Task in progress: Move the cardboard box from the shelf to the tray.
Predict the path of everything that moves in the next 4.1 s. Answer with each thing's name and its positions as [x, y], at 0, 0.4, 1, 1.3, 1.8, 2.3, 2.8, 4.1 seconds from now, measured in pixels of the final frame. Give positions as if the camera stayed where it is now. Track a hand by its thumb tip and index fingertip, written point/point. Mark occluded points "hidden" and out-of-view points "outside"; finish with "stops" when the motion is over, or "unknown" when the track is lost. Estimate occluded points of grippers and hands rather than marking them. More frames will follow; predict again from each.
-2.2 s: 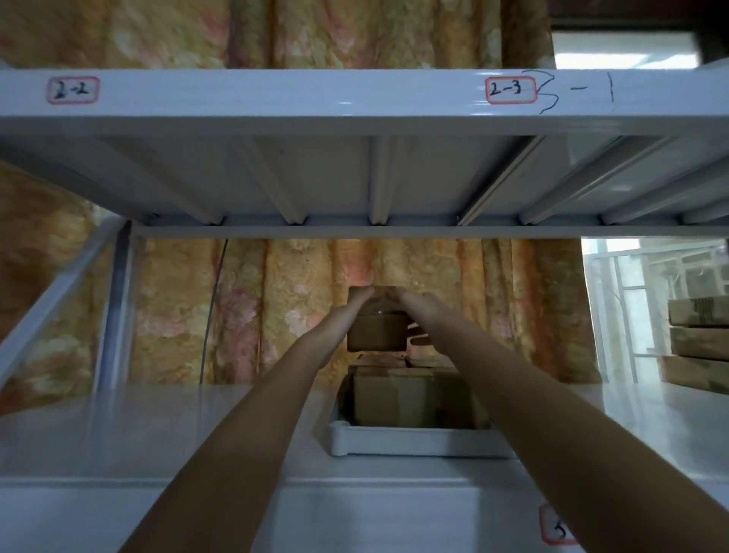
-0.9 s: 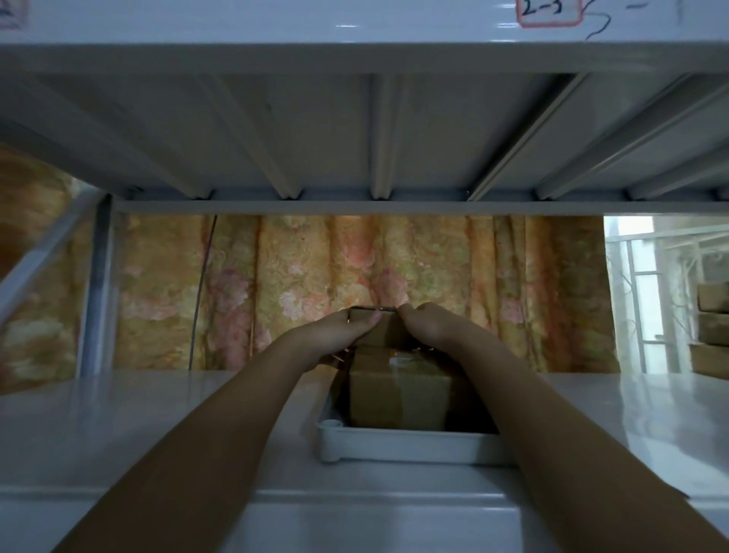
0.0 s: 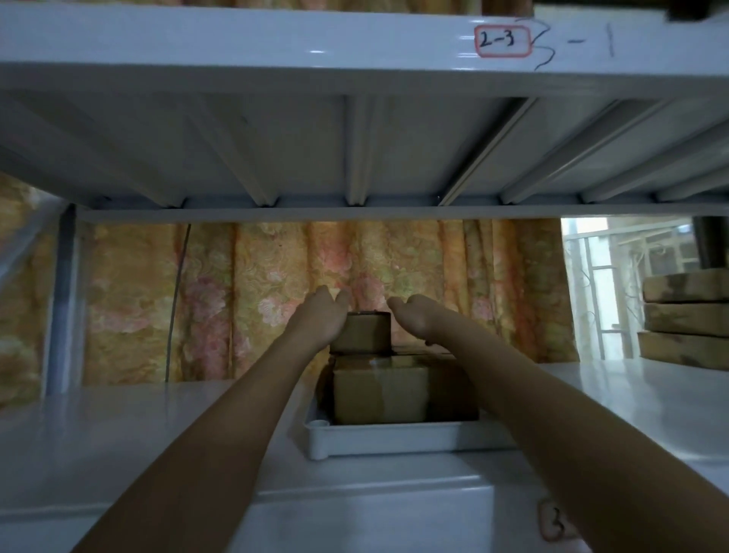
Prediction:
left hand: [349, 285]/[325, 287] [514, 287]/[498, 305] outside outside outside outside outside outside
right hand: [389, 294]/[405, 303] [555, 308]/[565, 307] outside outside outside outside outside outside

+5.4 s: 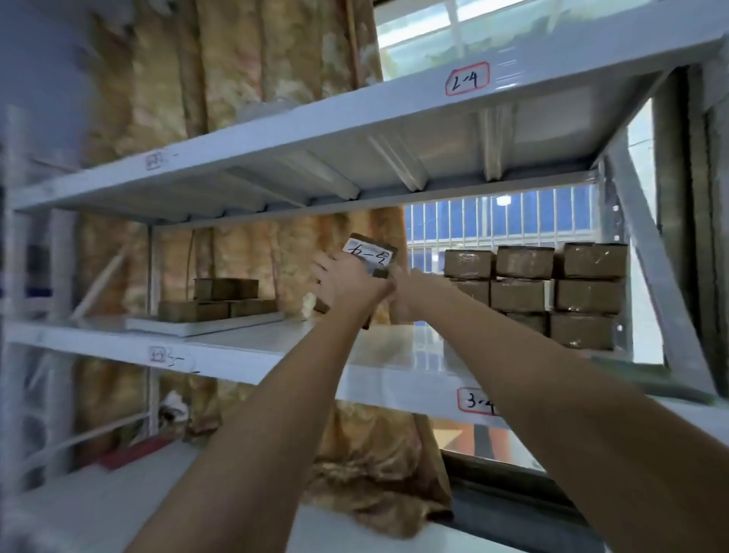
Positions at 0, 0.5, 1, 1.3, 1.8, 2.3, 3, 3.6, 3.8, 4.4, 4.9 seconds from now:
cardboard box with white numbered label: [363, 268] [205, 260] [157, 263] [166, 250] [219, 255] [238, 283] [223, 289] stops
left hand: [389, 279]/[334, 257] [251, 276]/[204, 272] [186, 269]/[163, 269] [188, 257]/[178, 254] [237, 246]/[229, 247] [255, 265]/[259, 263] [220, 270]/[235, 267] [215, 271]/[220, 266] [209, 269]/[218, 283] [209, 278]/[218, 288] [231, 259]/[240, 266]
right hand: [396, 301]/[388, 266] [262, 285]/[273, 276] [187, 287]/[201, 278] [190, 270]/[195, 265] [235, 258]/[245, 250] [256, 277]/[265, 276] [228, 276]/[250, 267] [233, 279]/[250, 272] [232, 276]/[256, 274] [239, 285]/[258, 277] [246, 273]/[271, 279]

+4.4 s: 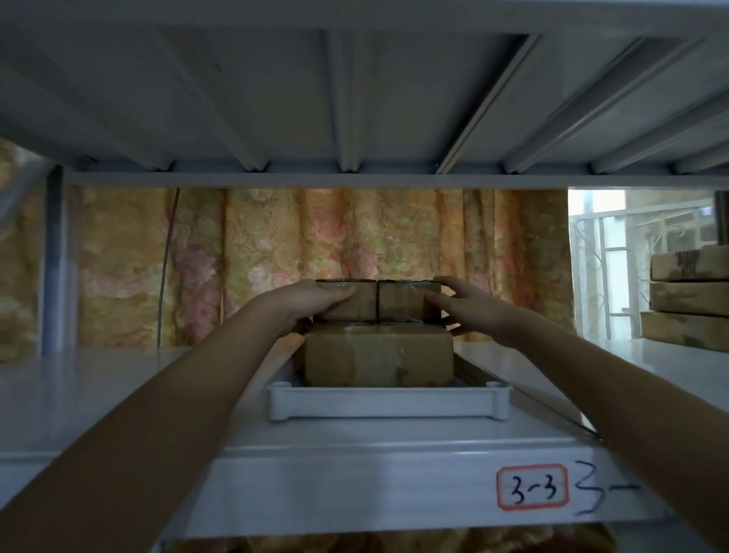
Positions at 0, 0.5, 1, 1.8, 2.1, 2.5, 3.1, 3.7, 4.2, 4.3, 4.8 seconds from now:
cardboard box with ribbed torn side: [690, 265] [690, 265] [690, 265] [690, 265] [690, 265] [690, 265] [690, 265] [692, 268] [675, 257] [677, 252] [681, 213]
left hand: [361, 280]/[341, 299] [457, 242]/[443, 257] [724, 298]/[704, 289] outside outside outside outside/[727, 239] outside/[724, 255] outside/[677, 218] outside/[679, 216] outside/[684, 198]
right hand: [427, 292]/[429, 279] [479, 270]/[501, 281] outside outside outside outside outside outside outside outside outside

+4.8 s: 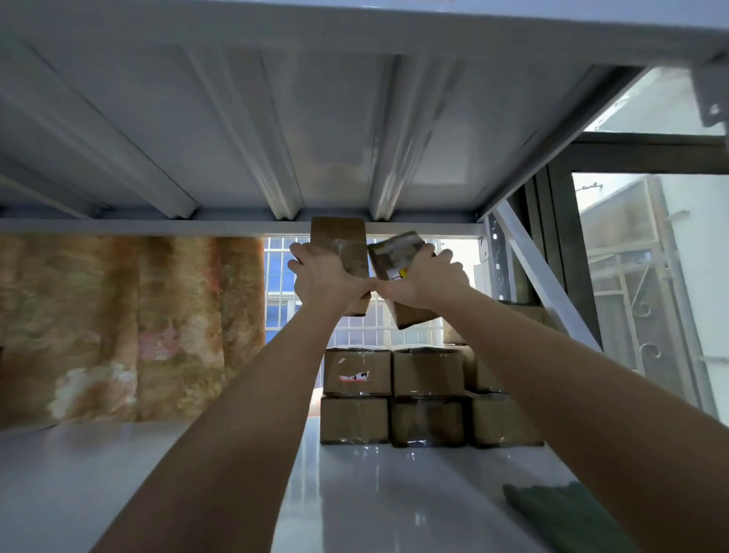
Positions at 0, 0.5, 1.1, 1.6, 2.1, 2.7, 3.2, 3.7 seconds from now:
cardboard box with ribbed torn side: [339, 265] [336, 284] [222, 313] outside hidden hidden outside outside
taped cardboard box with yellow sticker: [408, 279] [409, 270] [356, 296] [89, 354] outside hidden outside outside
left hand: [381, 281]/[308, 247] [376, 298]/[303, 256] [296, 319]/[200, 289] outside unknown
right hand: [364, 281]/[426, 250] [371, 293]/[440, 235] [291, 309]/[394, 248] outside/[216, 257] unknown

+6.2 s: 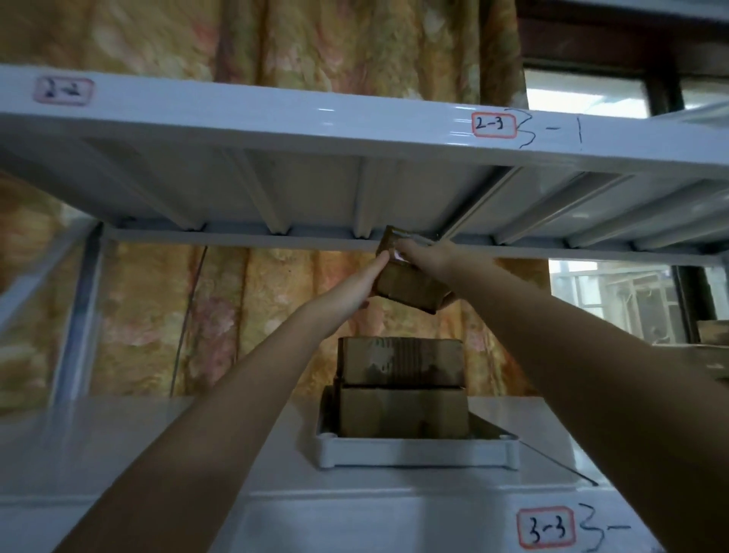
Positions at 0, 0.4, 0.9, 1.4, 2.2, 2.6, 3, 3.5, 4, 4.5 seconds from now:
taped cardboard box with yellow sticker: [415, 271] [377, 284] [374, 314] [364, 322] stops
left hand: [394, 251]/[396, 264] [363, 275]/[362, 277] [356, 303]/[359, 295] [356, 320]/[356, 310] [355, 320]/[357, 309] [341, 293]/[343, 270] [435, 258]/[422, 266] [665, 329]/[644, 316] outside outside
right hand: [395, 241]/[408, 263] [382, 263]/[388, 272] [382, 306]/[396, 304] [383, 317]/[391, 310] [387, 323]/[392, 312] [393, 259]/[392, 247] [477, 298]/[485, 278] outside outside outside

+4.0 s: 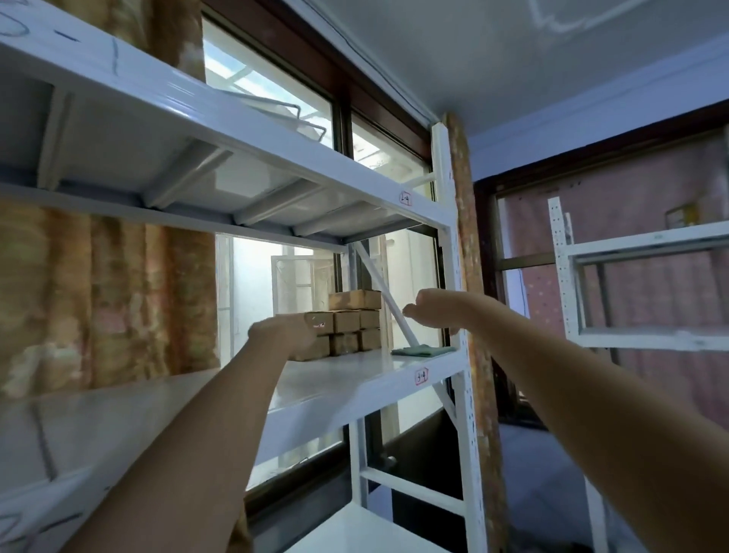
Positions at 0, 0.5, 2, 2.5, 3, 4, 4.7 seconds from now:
cardboard box marked 2-3: [354, 300] [354, 300] [354, 300] [364, 298] [374, 295] [387, 276] [415, 285]
left hand: [306, 330]/[299, 328] [367, 323]/[355, 318] [364, 293]/[353, 288] unknown
right hand: [407, 302]/[416, 298] [435, 312]/[439, 301] [393, 287]/[389, 286] unknown

